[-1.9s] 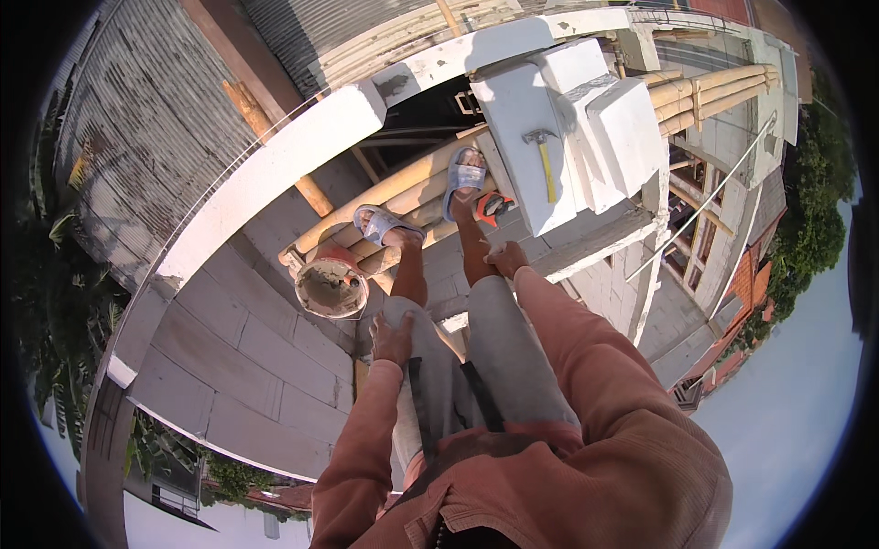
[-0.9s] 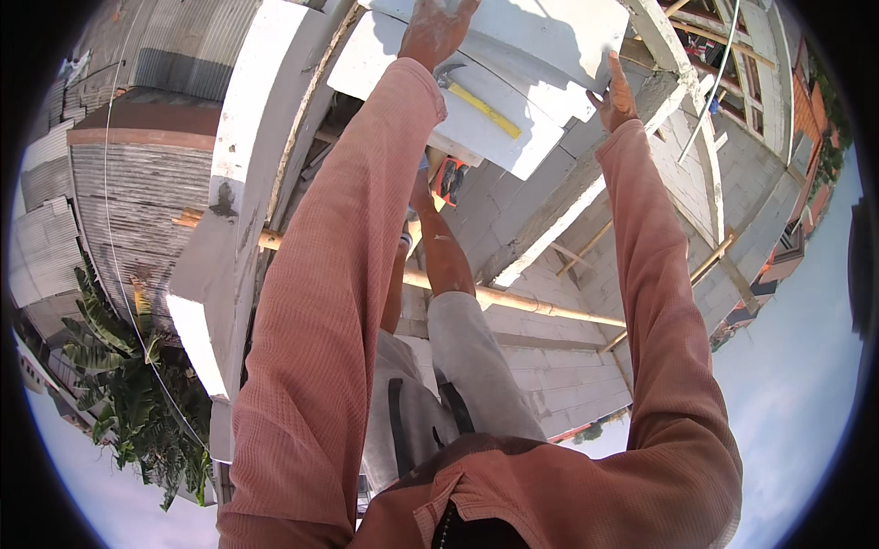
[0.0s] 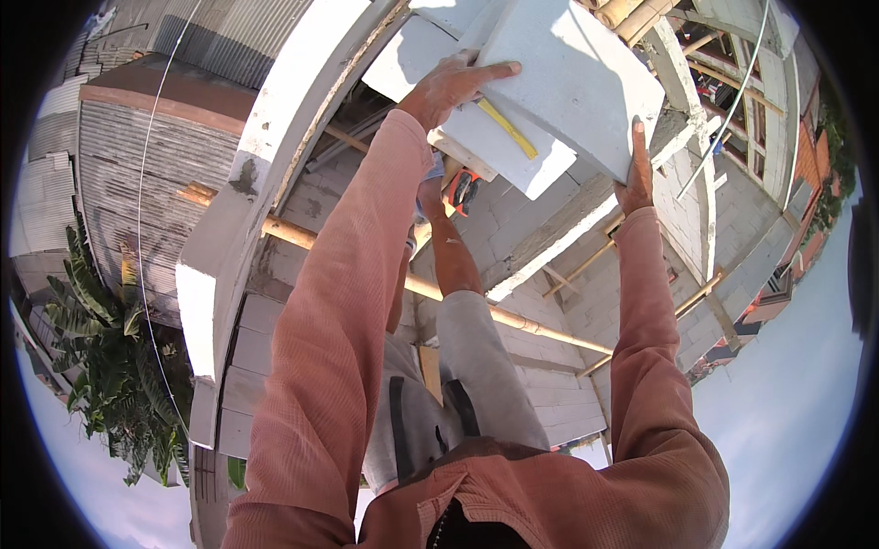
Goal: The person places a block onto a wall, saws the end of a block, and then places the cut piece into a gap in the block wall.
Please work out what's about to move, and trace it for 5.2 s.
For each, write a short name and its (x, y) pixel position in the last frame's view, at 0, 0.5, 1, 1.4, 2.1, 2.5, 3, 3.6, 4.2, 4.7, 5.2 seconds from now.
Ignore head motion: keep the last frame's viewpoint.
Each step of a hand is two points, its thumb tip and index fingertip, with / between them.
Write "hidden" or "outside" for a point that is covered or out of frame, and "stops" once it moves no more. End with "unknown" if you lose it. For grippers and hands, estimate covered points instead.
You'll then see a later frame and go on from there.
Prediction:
white aerated concrete block: (574, 82) (424, 298) (272, 457) (226, 436) (204, 406) (200, 415) (197, 424) (196, 425) (195, 429) (203, 415) (203, 415)
left hand: (515, 70)/(490, 65) (337, 263)/(367, 232) (269, 400)/(269, 367) (224, 425)/(212, 405) (211, 417)/(203, 402) (216, 434)/(210, 409) (196, 441)/(204, 419) (199, 437)/(200, 417) stops
right hand: (641, 128)/(628, 125) (570, 323)/(612, 248) (413, 364)/(371, 338) (260, 379)/(211, 354) (228, 348)/(196, 342) (225, 346)/(195, 338) (221, 358)/(192, 342) (234, 359)/(197, 333) (230, 355)/(198, 335) (231, 363)/(205, 342) (445, 360)/(459, 310)

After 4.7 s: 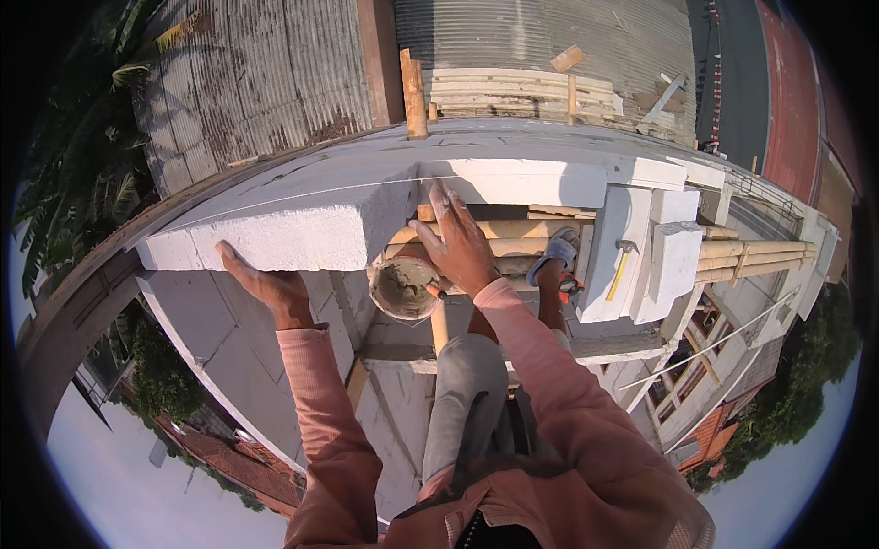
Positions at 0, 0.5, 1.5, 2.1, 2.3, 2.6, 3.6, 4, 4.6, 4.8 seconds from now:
white aerated concrete block: (295, 231) (291, 231) (280, 232) (283, 224) (277, 216) (273, 207) (288, 214) (283, 224) (318, 225) (316, 228)
left hand: (225, 253)/(229, 229) (223, 251)/(228, 224) (216, 251)/(222, 224) (207, 245)/(218, 212) (203, 241)/(214, 209) (199, 239)/(212, 206) (209, 243)/(220, 210) (215, 248)/(226, 213) (275, 220)/(232, 201) (271, 228)/(245, 196)
right hand: (418, 231)/(431, 187) (536, 378)/(559, 352) (529, 376)/(558, 347) (527, 373)/(556, 347) (524, 373)/(552, 347) (518, 371)/(547, 347) (523, 374)/(551, 351) (527, 374)/(558, 346) unknown

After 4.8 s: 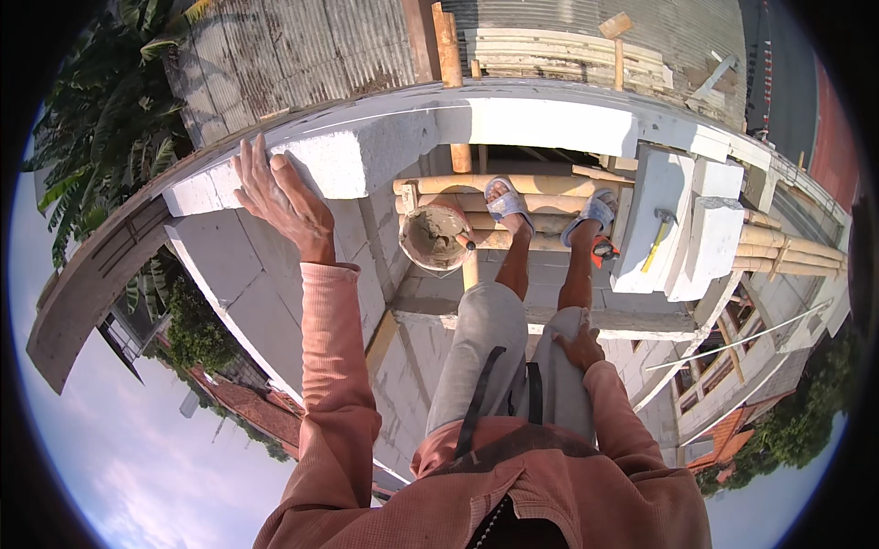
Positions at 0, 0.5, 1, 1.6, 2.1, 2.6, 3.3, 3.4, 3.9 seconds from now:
left hand: (282, 161)/(262, 134) (279, 162)/(258, 132) (305, 192)/(247, 131) (330, 196)/(268, 126) unknown
right hand: (554, 337)/(589, 309) (552, 336)/(587, 311) (550, 336)/(586, 314) (544, 335)/(579, 312) (537, 333)/(575, 313) (540, 332)/(576, 313) (540, 333)/(577, 312) (540, 333)/(577, 312) (539, 296)/(557, 273)

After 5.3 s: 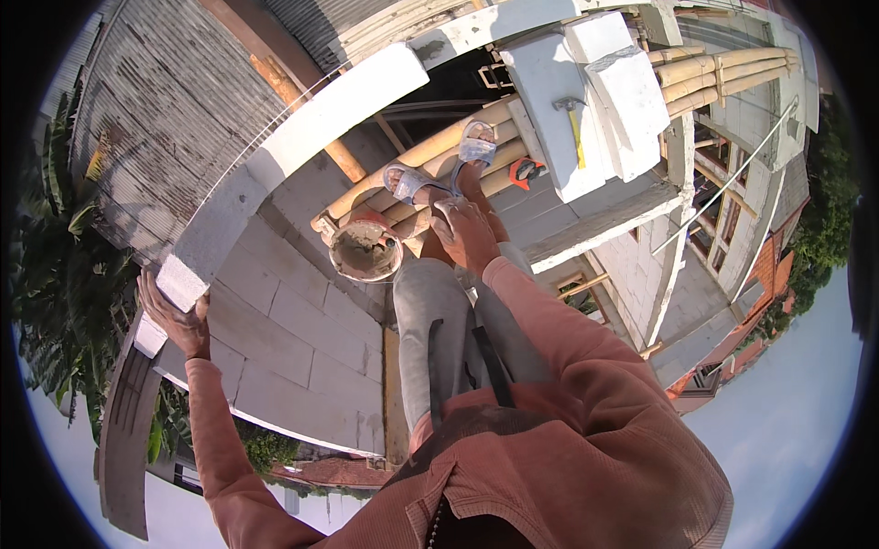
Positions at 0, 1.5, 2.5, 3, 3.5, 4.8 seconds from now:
white aerated concrete block: (199, 254) (188, 265) (200, 253) (218, 235) (244, 187) (253, 181)
hand saw with orange handle: (525, 172) (539, 211) (527, 299) (492, 282) (380, 227) (365, 217)
left hand: (208, 287)/(148, 272) (193, 312)/(135, 289) (209, 279)/(163, 255) (227, 275)/(175, 240) (250, 237)/(194, 194) (304, 191)/(231, 144)
right hand: (436, 221)/(442, 201) (563, 215)/(561, 223) (580, 409)/(590, 411) (517, 363)/(532, 364) (431, 330)/(445, 319) (410, 320)/(430, 305)

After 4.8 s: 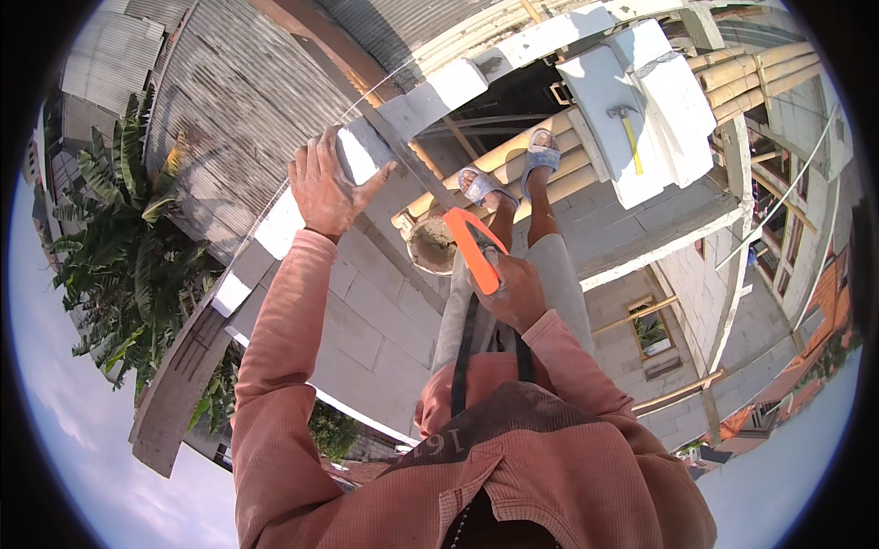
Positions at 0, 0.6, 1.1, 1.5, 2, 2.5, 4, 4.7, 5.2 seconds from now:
white aerated concrete block: (350, 158) (347, 153) (345, 159) (345, 157) (341, 161) (392, 249) (494, 146) (505, 148) (501, 144)
hand saw with orange handle: (439, 195) (472, 232) (476, 247) (499, 277) (536, 296) (620, 313) (551, 190) (563, 189) (552, 172)
left hand: (391, 168)/(333, 129) (389, 169)/(330, 129) (355, 189)/(312, 132) (351, 192)/(312, 135) (335, 207)/(293, 149) (347, 307)/(318, 239) (492, 158)/(496, 122) (511, 151)/(501, 114) (516, 145)/(506, 109)
right hand: (472, 284)/(490, 273) (506, 319)/(518, 312) (516, 344)/(534, 341) (540, 376)/(547, 365) (583, 408)/(593, 410) (604, 399)/(606, 407) (555, 239)/(561, 231) (577, 242)/(581, 233) (567, 215)/(570, 203)

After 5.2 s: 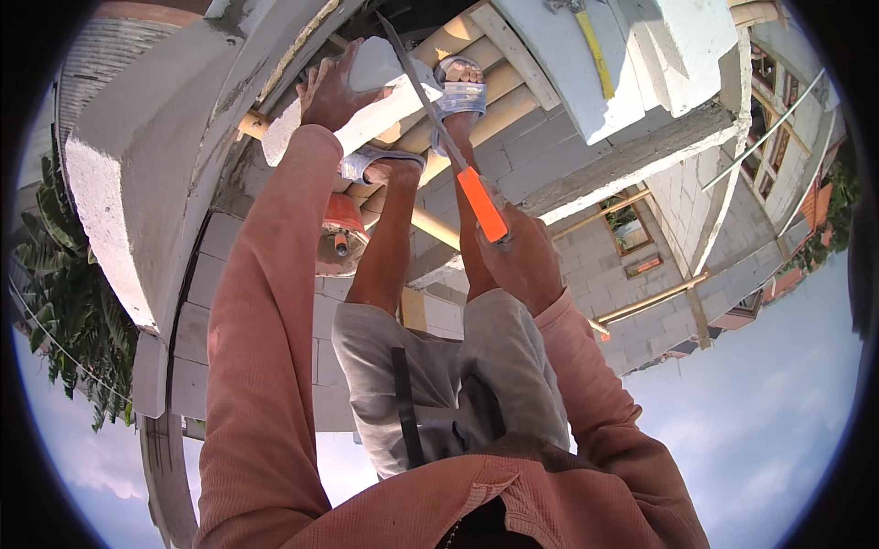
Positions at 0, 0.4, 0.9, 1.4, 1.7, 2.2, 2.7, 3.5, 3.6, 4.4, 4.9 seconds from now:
hand saw with orange handle: (449, 144) (464, 162) (469, 154) (470, 170) (463, 130) (465, 142) (462, 134) (465, 126) (463, 123) (525, 192) (469, 143)
left hand: (395, 90)/(368, 37) (393, 91)/(364, 39) (397, 81)/(368, 33) (386, 83)/(355, 38) (391, 81)/(363, 37) (386, 83)/(357, 40) (389, 76)/(363, 33) (383, 62)/(373, 25) (382, 61)/(373, 25) (386, 58)/(372, 30) (384, 46)/(366, 35)
right hand: (484, 227)/(491, 198) (499, 241)/(504, 232) (500, 240)/(504, 201) (500, 253)/(503, 239) (484, 220)/(491, 206) (491, 234)/(496, 217) (492, 216)/(495, 196) (490, 199)/(498, 197) (487, 198)/(496, 195) (552, 256)/(554, 235) (488, 223)/(498, 222)

